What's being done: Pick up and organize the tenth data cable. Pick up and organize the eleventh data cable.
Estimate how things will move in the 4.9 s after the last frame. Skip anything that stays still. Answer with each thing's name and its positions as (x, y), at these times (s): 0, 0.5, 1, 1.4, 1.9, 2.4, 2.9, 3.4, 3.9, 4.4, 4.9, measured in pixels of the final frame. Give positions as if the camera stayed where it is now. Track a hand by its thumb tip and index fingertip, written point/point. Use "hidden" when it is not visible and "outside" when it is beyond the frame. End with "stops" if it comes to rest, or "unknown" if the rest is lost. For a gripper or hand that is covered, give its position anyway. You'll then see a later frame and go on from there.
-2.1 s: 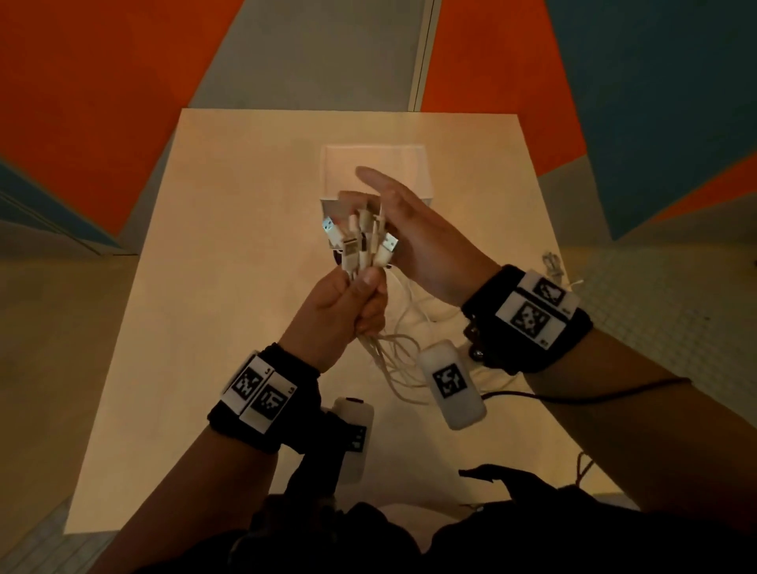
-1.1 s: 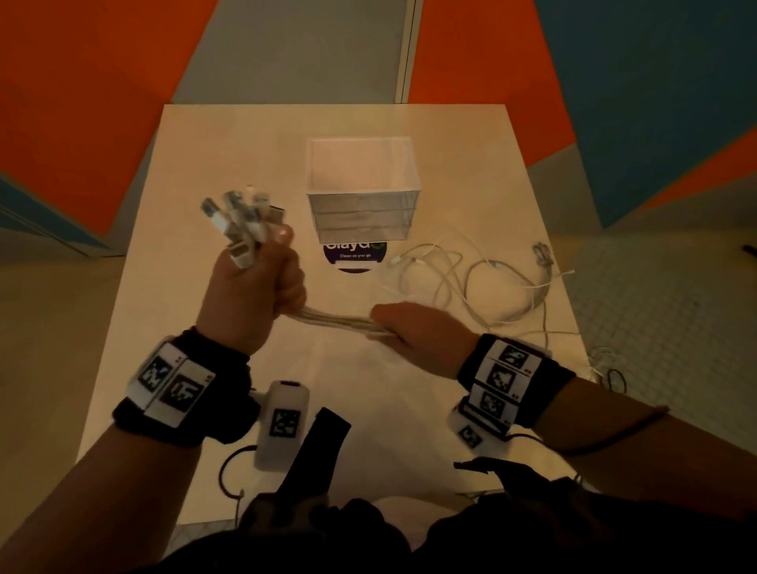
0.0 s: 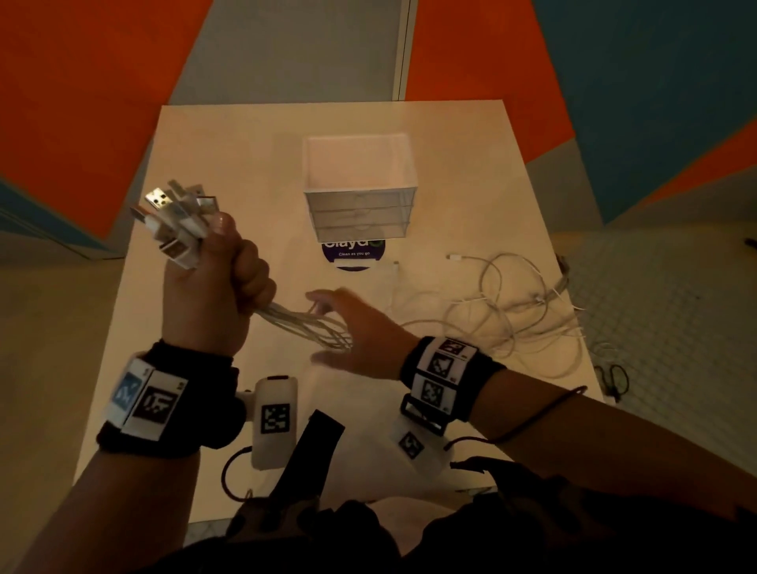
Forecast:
bundle of white data cables: (186, 227) (103, 222) (357, 280) (270, 235) (142, 190) (211, 214) (296, 229) (273, 204) (227, 195) (276, 191) (292, 204)
left hand: (228, 204)/(228, 260) (147, 198)/(146, 247) (396, 313)/(389, 286) (309, 252)/(312, 264) (172, 187)/(177, 192) (262, 211)/(261, 227) (337, 244)/(340, 259) (299, 197)/(281, 248) (251, 182)/(246, 236) (305, 187)/(302, 231) (315, 226)/(339, 226)
right hand: (309, 362)/(306, 296) (397, 327)/(403, 331) (373, 292)/(380, 294) (420, 267)/(424, 269) (530, 267)/(535, 269) (561, 304)/(543, 263) (355, 253)/(340, 231) (345, 296)/(319, 240) (358, 341)/(375, 336) (303, 317)/(306, 297) (320, 295)/(332, 321)

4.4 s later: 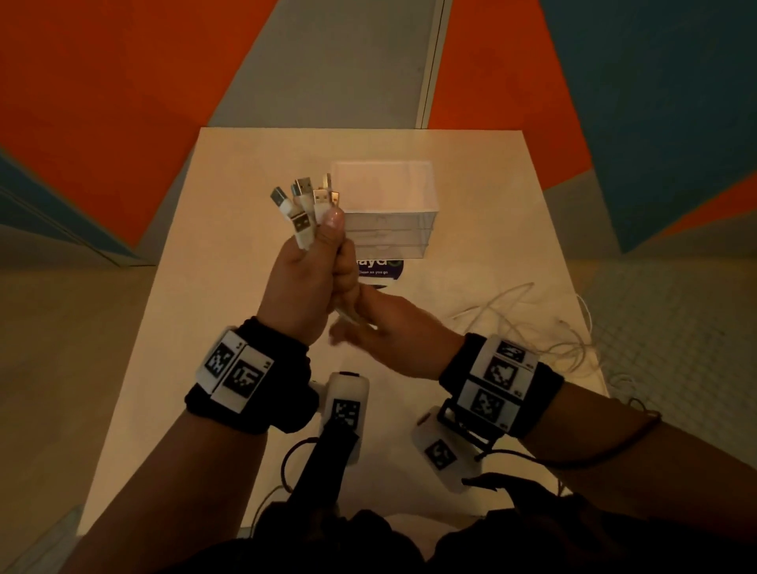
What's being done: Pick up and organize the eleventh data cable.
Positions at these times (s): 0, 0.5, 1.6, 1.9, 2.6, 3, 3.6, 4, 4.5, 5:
bundle of white data cables: (310, 213) (324, 225) (391, 365) (383, 322) (352, 254) (349, 275) (375, 271) (336, 209) (286, 217) (304, 221)
left hand: (338, 211)/(333, 251) (344, 247)/(367, 247) (396, 394)/(380, 392) (398, 337)/(395, 342) (362, 246)/(380, 271) (335, 228)/(357, 256) (388, 282)/(362, 326) (360, 216)/(354, 256) (312, 219)/(297, 256) (329, 220)/(301, 255)
right hand: (327, 331)/(330, 312) (344, 311)/(354, 336) (388, 322)/(417, 332) (381, 310)/(410, 336) (383, 287)/(383, 319) (384, 315)/(401, 341) (401, 348)/(414, 344) (376, 348)/(396, 360) (543, 324)/(547, 321) (477, 306)/(455, 272)

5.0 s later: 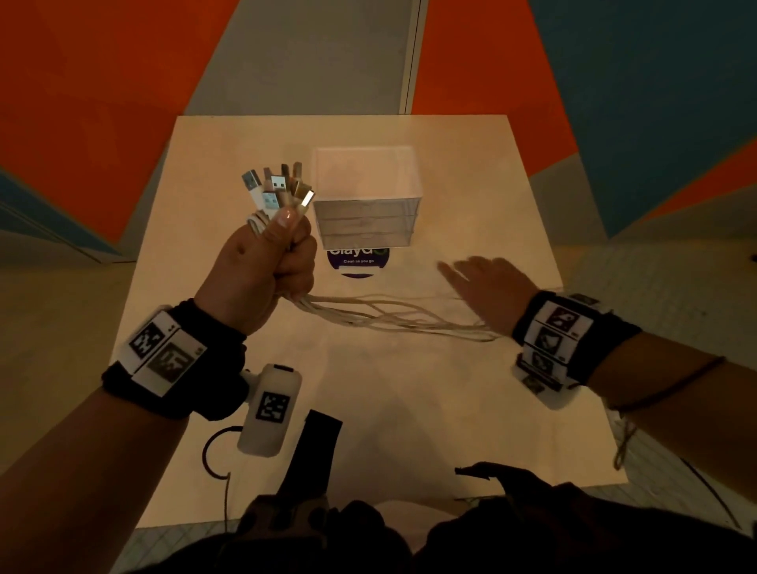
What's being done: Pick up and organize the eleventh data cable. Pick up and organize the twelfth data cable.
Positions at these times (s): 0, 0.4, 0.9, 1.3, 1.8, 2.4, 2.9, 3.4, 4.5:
bundle of white data cables: (277, 206) (300, 214) (350, 367) (331, 276) (247, 202) (182, 111) (93, 89) (166, 115) (288, 221)
left hand: (300, 203)/(276, 242) (322, 223)/(316, 262) (360, 391)/(340, 398) (354, 301)/(356, 305) (279, 178)/(292, 188) (225, 86)/(222, 117) (137, 62)/(132, 103) (226, 95)/(219, 121) (317, 210)/(316, 239)
right hand: (461, 292)/(439, 258) (309, 336)/(312, 334) (370, 318)/(397, 318) (347, 283)/(352, 305) (330, 286)/(343, 294) (433, 286)/(439, 293) (491, 313)/(487, 298) (450, 302)/(436, 262) (320, 318)/(335, 334)

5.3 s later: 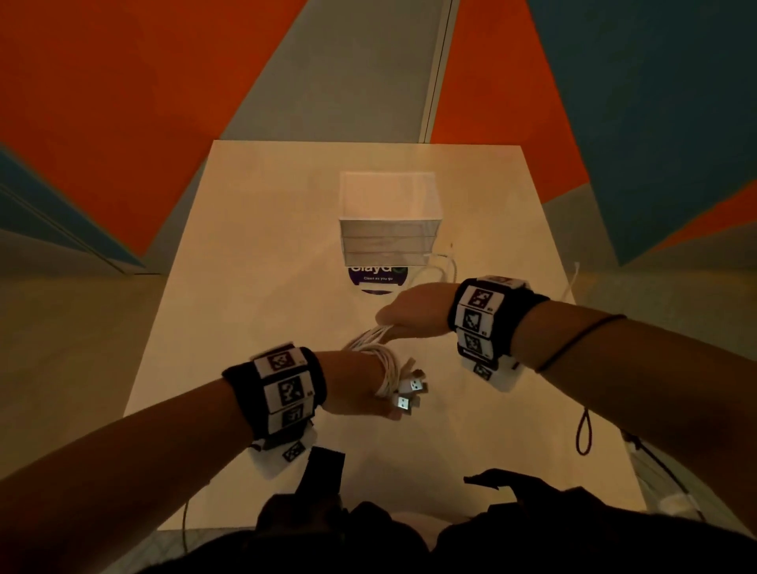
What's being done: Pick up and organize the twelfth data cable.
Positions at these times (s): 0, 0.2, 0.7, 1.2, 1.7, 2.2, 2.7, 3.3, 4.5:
bundle of white data cables: (388, 369) (377, 369) (356, 295) (341, 273) (322, 240) (312, 226) (276, 196) (270, 198) (397, 348)
left hand: (404, 408)/(375, 410) (387, 404)/(377, 391) (392, 322)/(386, 337) (398, 252)/(396, 281) (363, 241)/(365, 238) (356, 216)/(346, 232) (331, 180)/(325, 199) (319, 188)/(312, 203) (420, 401)/(407, 391)
right hand: (375, 326)/(385, 326) (378, 336)/(397, 348) (381, 307)/(382, 320) (374, 283)/(375, 280) (352, 276)/(350, 277) (374, 316)/(385, 321) (443, 293)/(435, 306) (453, 342)/(448, 291) (394, 328)/(397, 322)

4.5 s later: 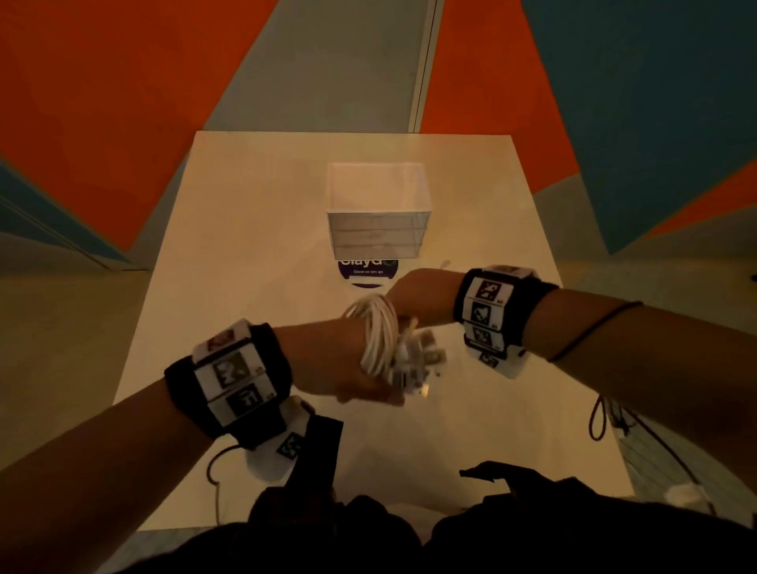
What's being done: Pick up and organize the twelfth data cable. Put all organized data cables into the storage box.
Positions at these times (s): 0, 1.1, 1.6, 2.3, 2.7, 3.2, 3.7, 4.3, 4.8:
bundle of white data cables: (387, 343) (343, 277) (321, 257) (306, 231) (363, 270) (394, 298) (392, 311) (403, 296) (403, 296)
left hand: (409, 396)/(397, 386) (373, 317)/(373, 319) (359, 246)/(365, 262) (342, 237)/(338, 247) (402, 278)/(399, 290) (427, 300)/(420, 303) (406, 286)/(412, 287) (386, 255)/(411, 281) (403, 288)/(407, 291)
right hand: (384, 322)/(387, 316) (369, 287)/(359, 281) (357, 284)/(358, 271) (367, 324)/(356, 361) (384, 309)/(372, 307) (403, 284)/(375, 301) (395, 273)/(364, 283) (408, 274)/(389, 264) (397, 291)/(392, 291)

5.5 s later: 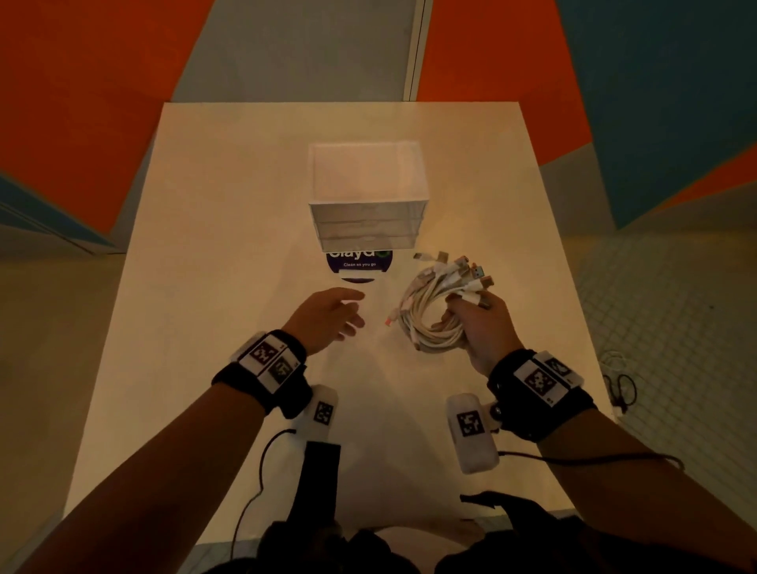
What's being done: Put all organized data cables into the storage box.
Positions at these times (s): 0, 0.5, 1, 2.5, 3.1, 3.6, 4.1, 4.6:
bundle of white data cables: (438, 305) (448, 313) (459, 321) (368, 259) (370, 254) stops
clear plastic drawer: (368, 243) (369, 239) (372, 261) stops
left hand: (355, 303)/(363, 297) (370, 267)/(372, 234) (383, 292)/(378, 274) (353, 250)/(359, 253) (354, 248)/(359, 249) (351, 248)/(353, 253) (354, 252)/(355, 250) (355, 259)/(359, 254)
right hand: (449, 303)/(443, 308) (454, 311)/(449, 315) (465, 319)/(460, 326) (368, 250)/(379, 263) (366, 268)/(371, 251) (374, 277)/(383, 237) (376, 275)/(380, 250) (371, 268)/(377, 246)

